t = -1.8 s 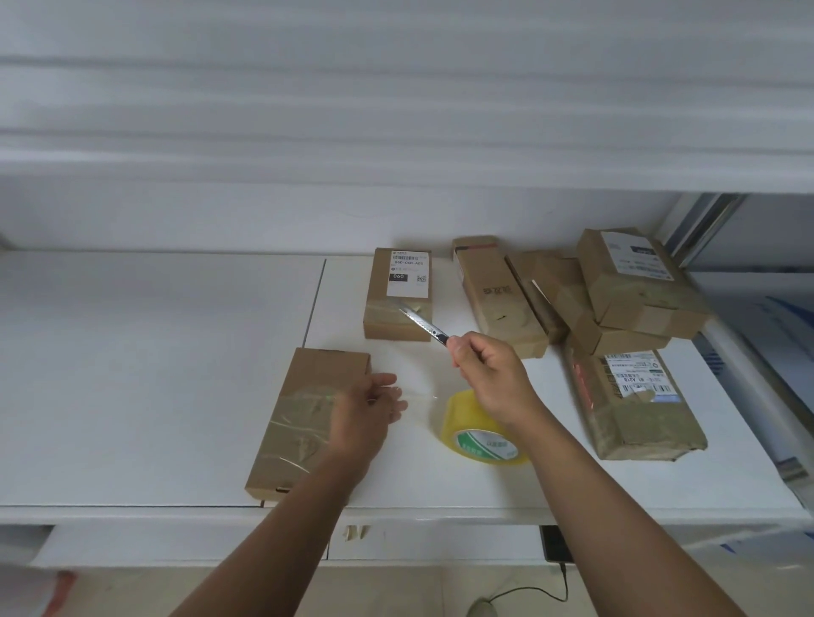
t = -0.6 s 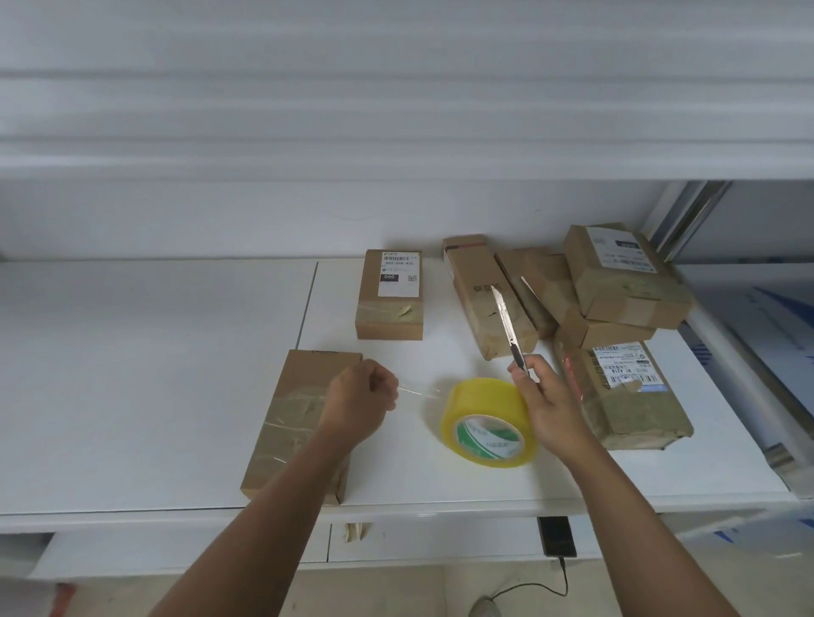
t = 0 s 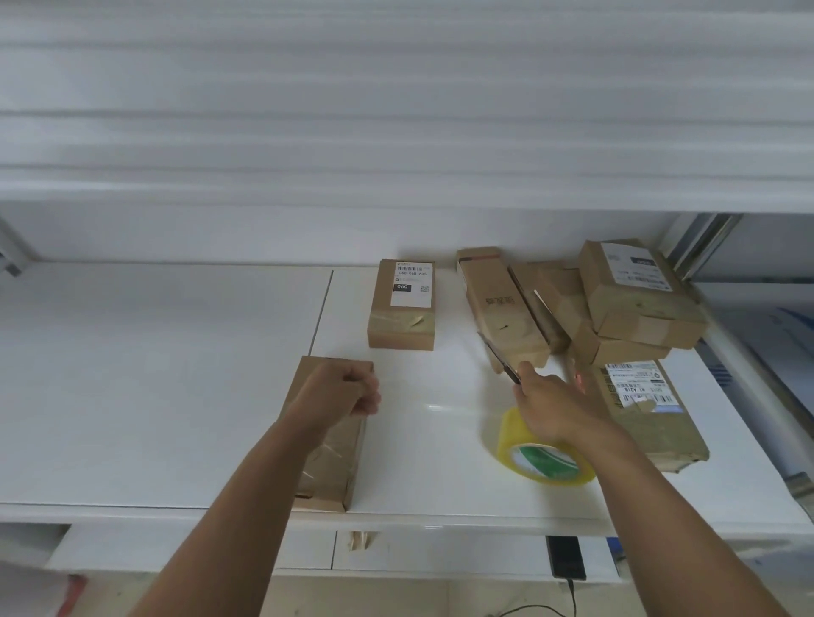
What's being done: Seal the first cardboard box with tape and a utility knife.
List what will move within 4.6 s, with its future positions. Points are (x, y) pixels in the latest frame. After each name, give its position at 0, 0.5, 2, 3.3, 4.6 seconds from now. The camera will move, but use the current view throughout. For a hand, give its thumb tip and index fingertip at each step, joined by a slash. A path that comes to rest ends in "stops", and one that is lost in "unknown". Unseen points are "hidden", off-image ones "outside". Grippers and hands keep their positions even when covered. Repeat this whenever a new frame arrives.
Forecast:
metal utility knife: (501, 361) (430, 291) (437, 358) (438, 377) (431, 389)
left hand: (366, 389)/(374, 395) (377, 393)/(376, 401) (369, 397)/(372, 405) (368, 408)/(374, 412) (347, 409)/(363, 408)
right hand: (523, 383)/(525, 391) (443, 323)/(434, 313) (431, 338)/(439, 340) (420, 406)/(433, 388) (419, 405)/(426, 393)

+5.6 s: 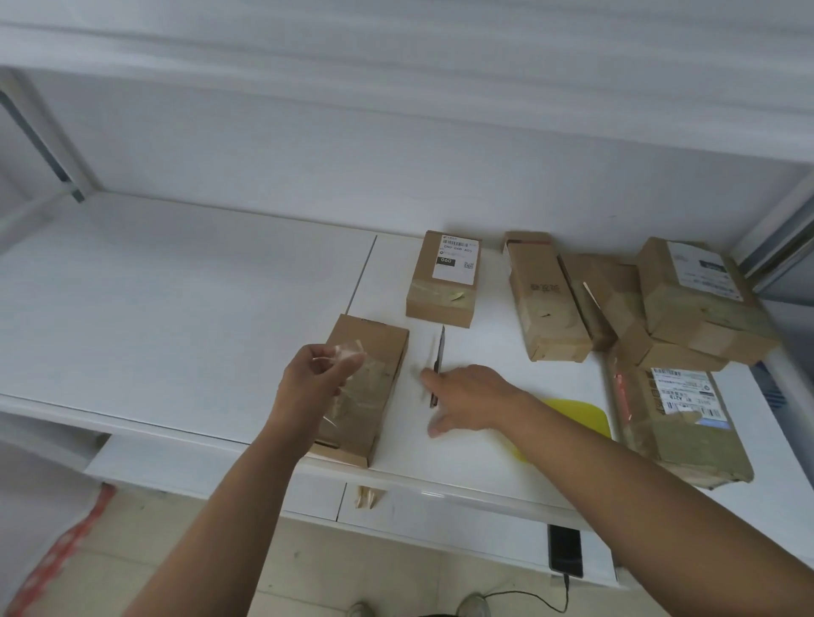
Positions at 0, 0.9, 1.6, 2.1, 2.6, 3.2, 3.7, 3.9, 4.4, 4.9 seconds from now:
left hand: (359, 353)/(343, 351) (373, 376)/(347, 361) (322, 392)/(326, 395) (326, 386)/(327, 389) (324, 405)/(332, 377) (316, 393)/(323, 380) (323, 400)/(324, 380) (322, 403)/(324, 385) (333, 429)/(340, 416) (335, 437)/(346, 405)
right hand: (426, 431)/(423, 379) (363, 364)/(361, 366) (346, 394)/(347, 397) (329, 383)/(334, 352) (335, 394)/(336, 395) (362, 395)/(362, 413) (363, 399)/(370, 417) (362, 398)/(370, 417) (367, 402)/(374, 416) (366, 399)/(374, 400)

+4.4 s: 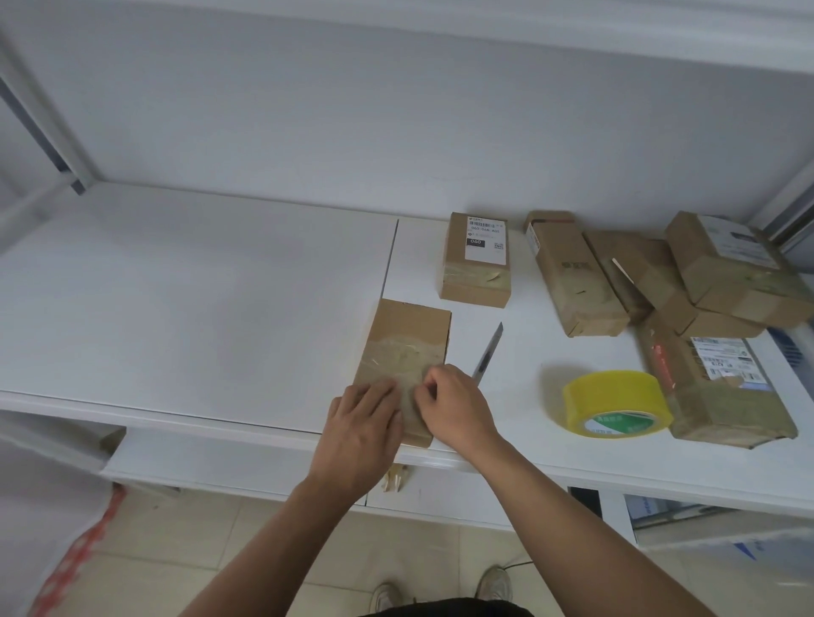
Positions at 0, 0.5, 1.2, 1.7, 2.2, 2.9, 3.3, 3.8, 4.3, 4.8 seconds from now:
yellow packing tape roll: (617, 405) (617, 405) (617, 405) (617, 405) (617, 405) (623, 410) (624, 412) (571, 379) (580, 403) (521, 428)
left hand: (396, 411)/(396, 399) (398, 419)/(403, 388) (409, 415)/(389, 386) (412, 423)/(389, 387) (448, 406)/(412, 370) (485, 394)/(489, 394) (491, 388)/(503, 374) (436, 374)/(439, 371) (437, 395)/(445, 404) (387, 376)/(394, 380)
right hand: (424, 383)/(432, 397) (422, 380)/(431, 381) (419, 406)/(414, 387) (435, 413)/(429, 411) (582, 367)/(592, 370) (593, 365)/(624, 392) (608, 370)/(632, 397) (555, 339)/(580, 363) (561, 355)/(584, 385) (518, 380)/(540, 418)

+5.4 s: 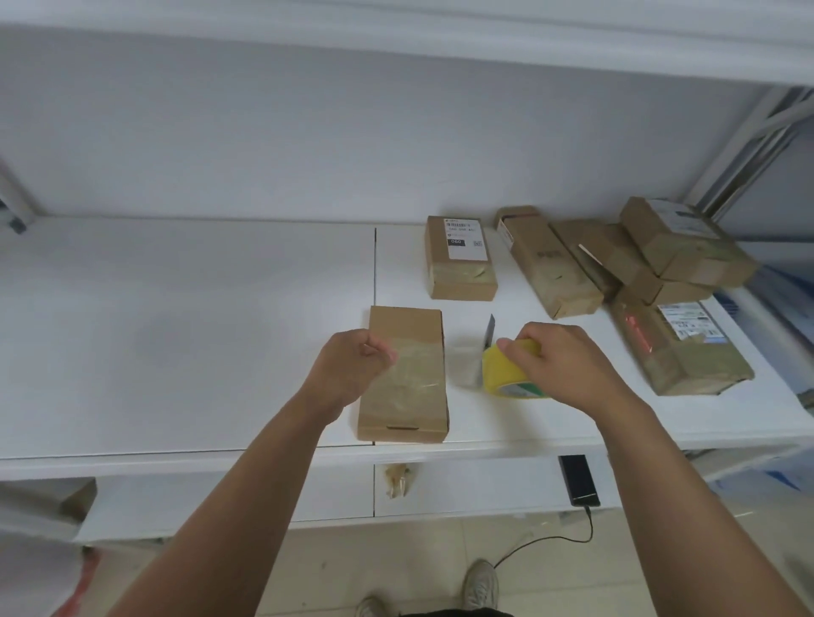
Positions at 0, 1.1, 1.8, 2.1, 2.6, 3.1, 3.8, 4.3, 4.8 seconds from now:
flat brown cardboard box: (404, 374) (404, 374) (404, 374) (404, 374) (404, 374) (388, 377) (361, 352) (343, 344) (347, 340)
yellow packing tape roll: (515, 370) (514, 390) (513, 391) (514, 390) (517, 397) (511, 384) (424, 359) (402, 367) (407, 372)
left hand: (391, 353)/(391, 353) (384, 382)/(381, 374) (432, 464)/(414, 401) (432, 452)/(416, 390) (425, 465)/(423, 397) (410, 460)/(414, 392) (386, 415)/(355, 359) (368, 415)/(351, 364) (362, 406)/(346, 367)
right hand: (501, 337)/(519, 356) (487, 360)/(510, 371) (488, 364)/(509, 368) (480, 372)/(502, 364) (529, 405)/(512, 361) (522, 379)/(501, 322) (439, 364)/(421, 298) (414, 371)/(410, 314) (414, 390)/(430, 336)

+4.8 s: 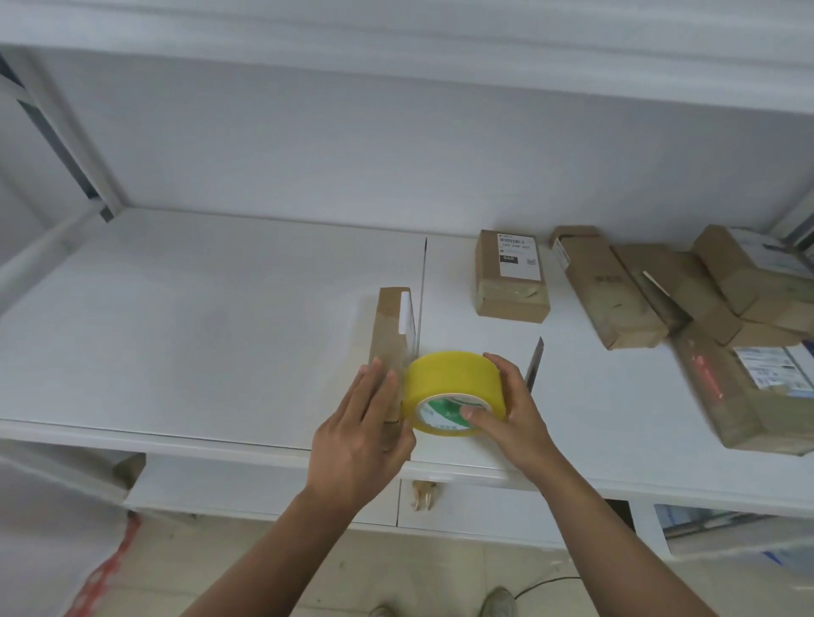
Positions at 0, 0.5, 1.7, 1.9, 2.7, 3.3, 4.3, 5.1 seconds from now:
flat brown cardboard box: (393, 351) (362, 369) (360, 374) (360, 375) (350, 377) (353, 376) (353, 370) (305, 356)
yellow packing tape roll: (453, 393) (379, 372) (352, 380) (354, 382) (439, 401) (447, 415) (448, 416) (349, 350)
left hand: (403, 421)/(390, 379) (344, 410)/(331, 370) (379, 440)/(302, 396) (380, 440)/(298, 392) (382, 440)/(296, 393) (385, 439)/(309, 390) (383, 432)/(388, 401) (283, 399)/(291, 362)
right hand: (458, 412)/(478, 357) (384, 412)/(398, 368) (362, 412)/(378, 372) (359, 418)/(374, 381) (450, 411)/(456, 369) (461, 420)/(443, 359) (460, 424)/(448, 361) (352, 360)/(366, 291)

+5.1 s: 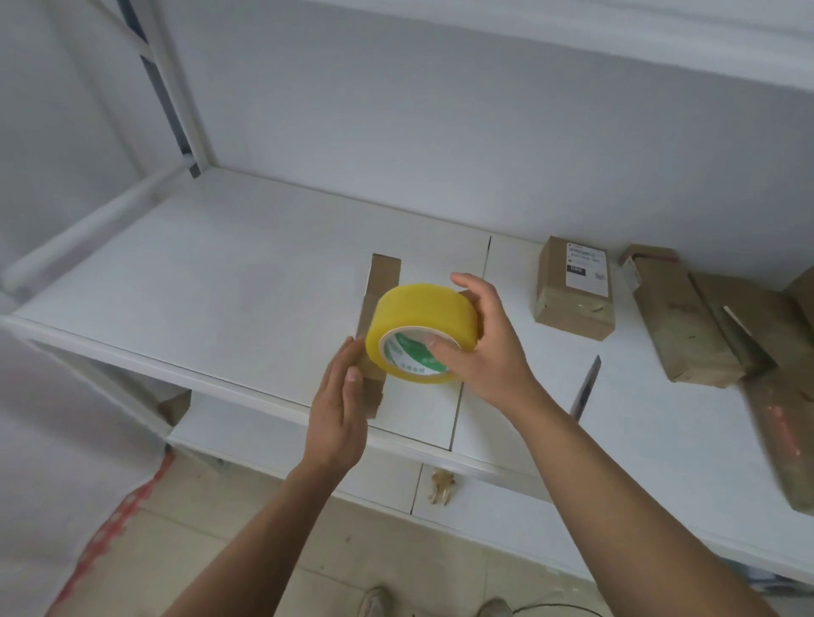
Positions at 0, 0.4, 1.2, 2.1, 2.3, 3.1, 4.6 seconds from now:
flat brown cardboard box: (373, 331) (365, 327) (370, 324) (414, 356) (411, 355) (421, 355) (377, 337)
yellow packing tape roll: (422, 332) (408, 328) (425, 344) (378, 342) (378, 342) (379, 342) (502, 383)
left hand: (349, 367)/(360, 334) (375, 383)/(361, 329) (382, 377)/(355, 327) (370, 385)/(370, 370) (379, 391)/(372, 372) (438, 419)/(349, 369) (409, 395)/(333, 349)
right hand: (423, 342)/(449, 277) (407, 355)/(427, 323) (429, 366)/(449, 336) (383, 364)/(409, 334) (379, 371)/(401, 331) (383, 380)/(403, 336) (511, 392)/(508, 348)

